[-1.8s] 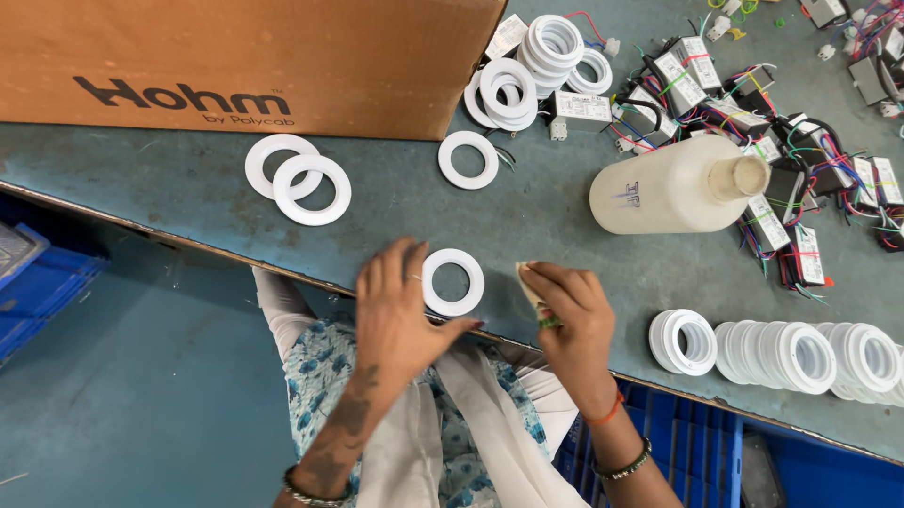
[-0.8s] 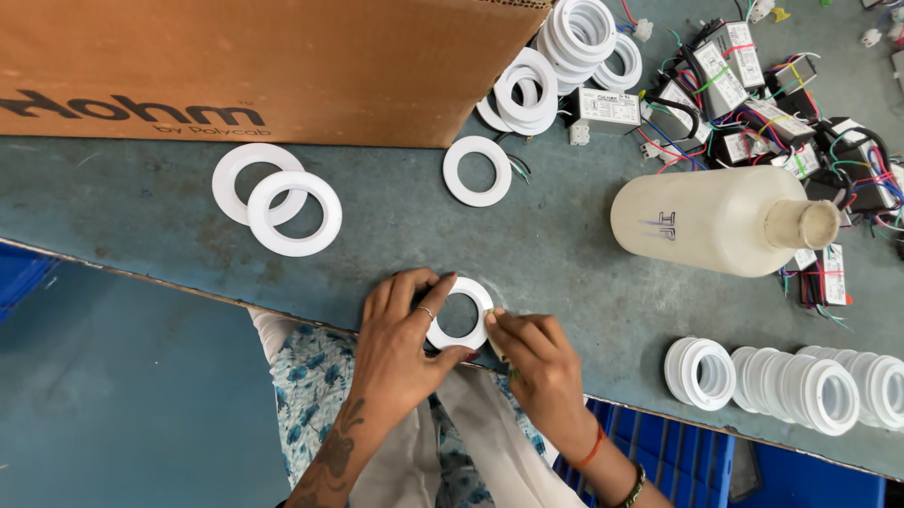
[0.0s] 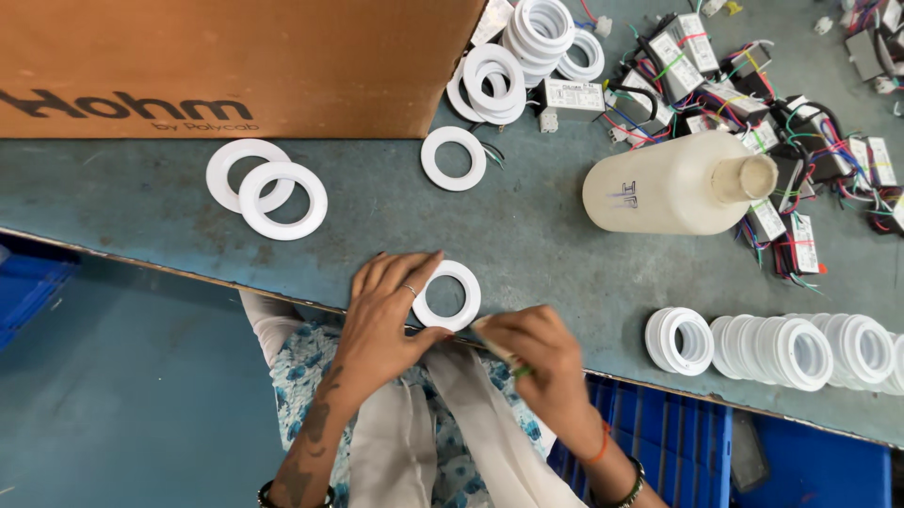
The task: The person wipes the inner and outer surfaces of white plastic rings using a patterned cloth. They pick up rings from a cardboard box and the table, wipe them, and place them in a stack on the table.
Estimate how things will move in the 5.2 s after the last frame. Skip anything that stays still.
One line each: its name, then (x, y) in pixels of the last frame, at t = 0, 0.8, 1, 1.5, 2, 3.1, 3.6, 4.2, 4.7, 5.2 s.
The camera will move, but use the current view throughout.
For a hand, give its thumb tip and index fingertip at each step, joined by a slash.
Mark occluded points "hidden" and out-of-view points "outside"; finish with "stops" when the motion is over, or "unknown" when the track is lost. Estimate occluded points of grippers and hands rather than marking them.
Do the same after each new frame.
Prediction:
white plastic ring: (445, 296) (444, 293) (444, 292) (439, 293) (440, 291) (455, 218) (517, 158) (504, 193) (500, 272) (485, 282)
folded patterned cloth: (500, 347) (469, 281) (475, 290) (449, 267) (525, 331) (539, 306) (545, 304) (557, 301) (564, 299) (518, 306)
left hand: (449, 333)/(435, 249) (462, 326)/(434, 259) (460, 324)/(433, 257) (452, 324)/(431, 257) (453, 328)/(429, 257) (470, 244)/(431, 186) (531, 195)/(493, 145) (513, 226)/(491, 153) (487, 309)/(500, 218) (496, 319)/(478, 246)
right hand: (526, 358)/(486, 322) (488, 308)/(466, 270) (483, 316)/(467, 279) (460, 303)/(442, 272) (546, 348)/(506, 308) (546, 316)/(529, 278) (547, 315)/(540, 274) (556, 307)/(554, 272) (571, 304)/(561, 267) (537, 323)/(512, 279)

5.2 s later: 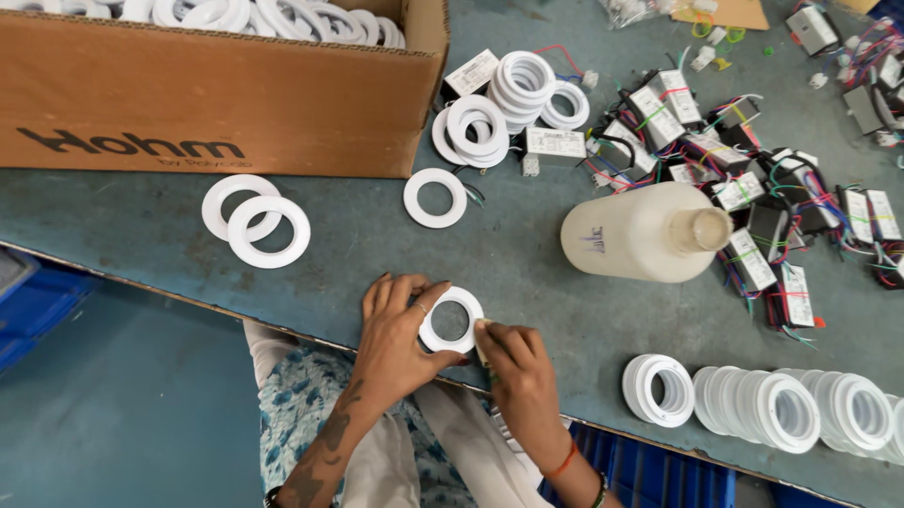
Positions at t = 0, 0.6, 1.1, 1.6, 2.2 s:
white plastic ring: (451, 320) (446, 322) (441, 327) (413, 219) (450, 195)
folded patterned cloth: (483, 347) (479, 355) (536, 360) (532, 352) (524, 319)
left hand: (461, 358)/(446, 284) (457, 358)/(442, 285) (456, 353)/(431, 295) (436, 239)/(383, 188) (479, 221)/(430, 149)
right hand: (503, 365)/(477, 319) (494, 377)/(471, 333) (542, 373)/(525, 330) (542, 367)/(526, 322) (531, 322)/(520, 296)

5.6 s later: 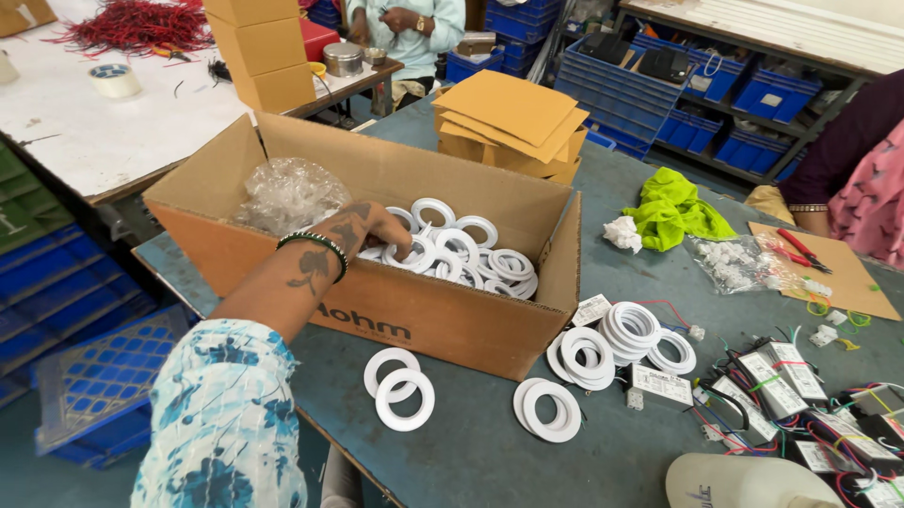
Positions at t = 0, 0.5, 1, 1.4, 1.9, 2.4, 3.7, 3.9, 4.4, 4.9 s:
bunch of white plastic rings: (410, 251) (396, 249) (404, 215) (482, 264) (465, 434) (466, 437) (459, 434) stops
left hand: (408, 267)/(402, 251) (396, 271)/(397, 247) (413, 213)/(427, 172) (467, 277)/(503, 218) (469, 428)/(484, 392) (464, 426)/(466, 379) outside outside outside outside

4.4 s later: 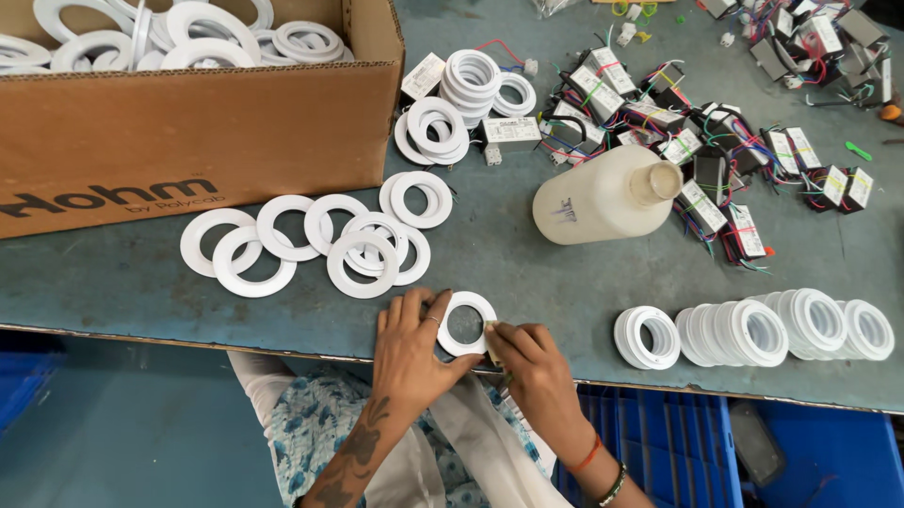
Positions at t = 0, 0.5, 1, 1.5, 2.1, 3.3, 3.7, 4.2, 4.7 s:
folded patterned cloth: (492, 344) (492, 314) (476, 299) (476, 296) (495, 327) (495, 344) (490, 321) stops
left hand: (476, 358)/(451, 295) (477, 358)/(452, 294) (479, 356)/(453, 294) (481, 356)/(453, 293) (478, 355)/(452, 296) (475, 365)/(470, 287) (477, 366)/(469, 303) (478, 368)/(467, 309) (479, 367)/(467, 313)
right hand: (509, 362)/(487, 323) (515, 343)/(483, 308) (504, 328)/(475, 298) (503, 324)/(476, 294) (512, 349)/(487, 315) (513, 370)/(489, 327) (507, 355)/(486, 315) stops

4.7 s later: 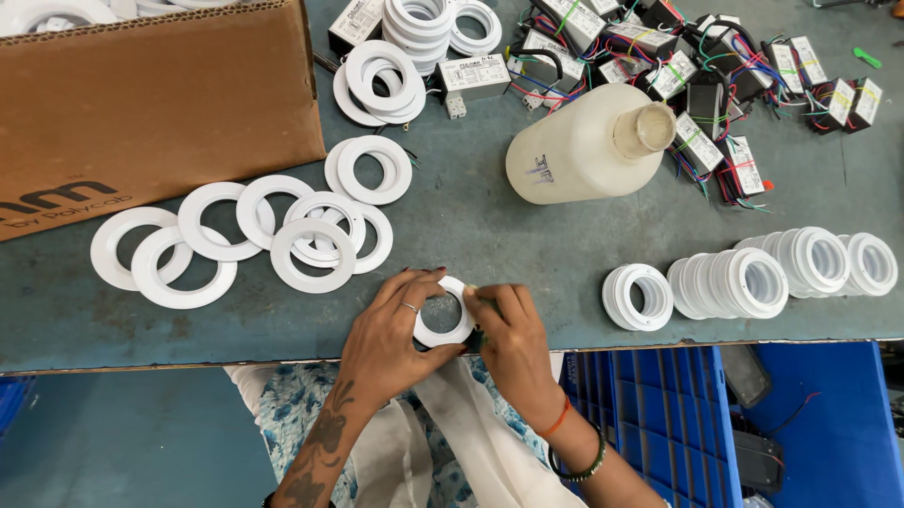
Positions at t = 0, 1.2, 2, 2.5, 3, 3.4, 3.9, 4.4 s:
folded patterned cloth: (470, 298) (462, 330) (471, 373) (461, 330) (477, 312) (507, 329) (465, 286) (468, 287)
left hand: (460, 348)/(441, 293) (435, 346)/(435, 256) (451, 338)/(430, 265) (446, 352)/(429, 245) (459, 338)/(436, 258) (459, 359)/(440, 252) (448, 346)/(437, 252) (452, 347)/(430, 261)
right hand: (491, 333)/(468, 292) (489, 353)/(461, 316) (490, 371)/(454, 338) (490, 347)/(459, 315) (494, 338)/(468, 297) (526, 349)/(493, 310) (492, 315)/(464, 277) (494, 320)/(465, 280)

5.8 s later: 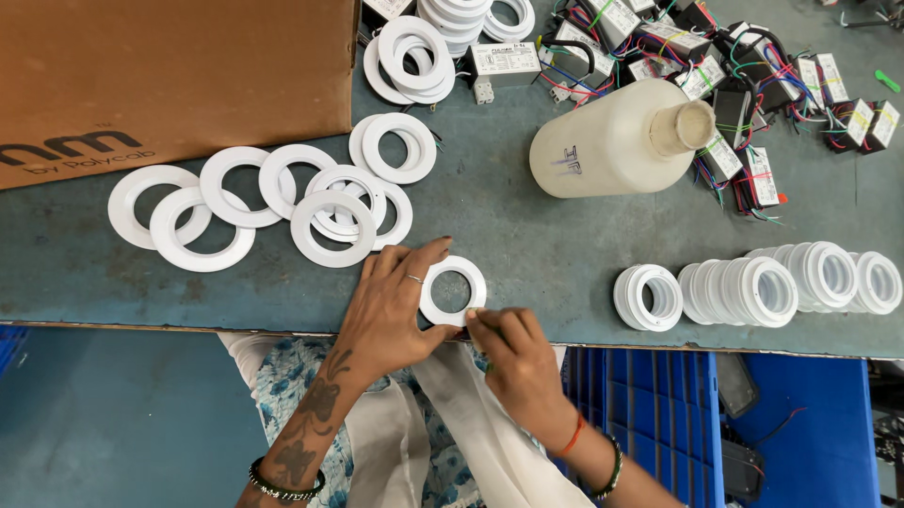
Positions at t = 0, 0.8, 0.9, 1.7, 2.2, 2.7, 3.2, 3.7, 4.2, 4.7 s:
folded patterned cloth: (472, 320) (480, 303) (482, 314) (488, 308) (486, 313) (514, 323) (476, 272) (481, 293) (477, 346) (478, 323)
left hand: (452, 331)/(445, 241) (455, 334)/(453, 258) (455, 332)/(453, 257) (458, 331)/(448, 255) (461, 329)/(444, 256) (451, 334)/(449, 237) (457, 330)/(448, 241) (459, 327)/(447, 250) (463, 329)/(448, 242) (455, 334)/(450, 234)
right hand: (497, 347)/(472, 308) (493, 326)/(474, 291) (496, 332)/(477, 300) (505, 333)/(481, 292) (502, 344)/(478, 300) (536, 342)/(505, 302) (500, 301)/(474, 265) (499, 320)/(475, 284) (504, 363)/(470, 323) (505, 345)/(476, 306)

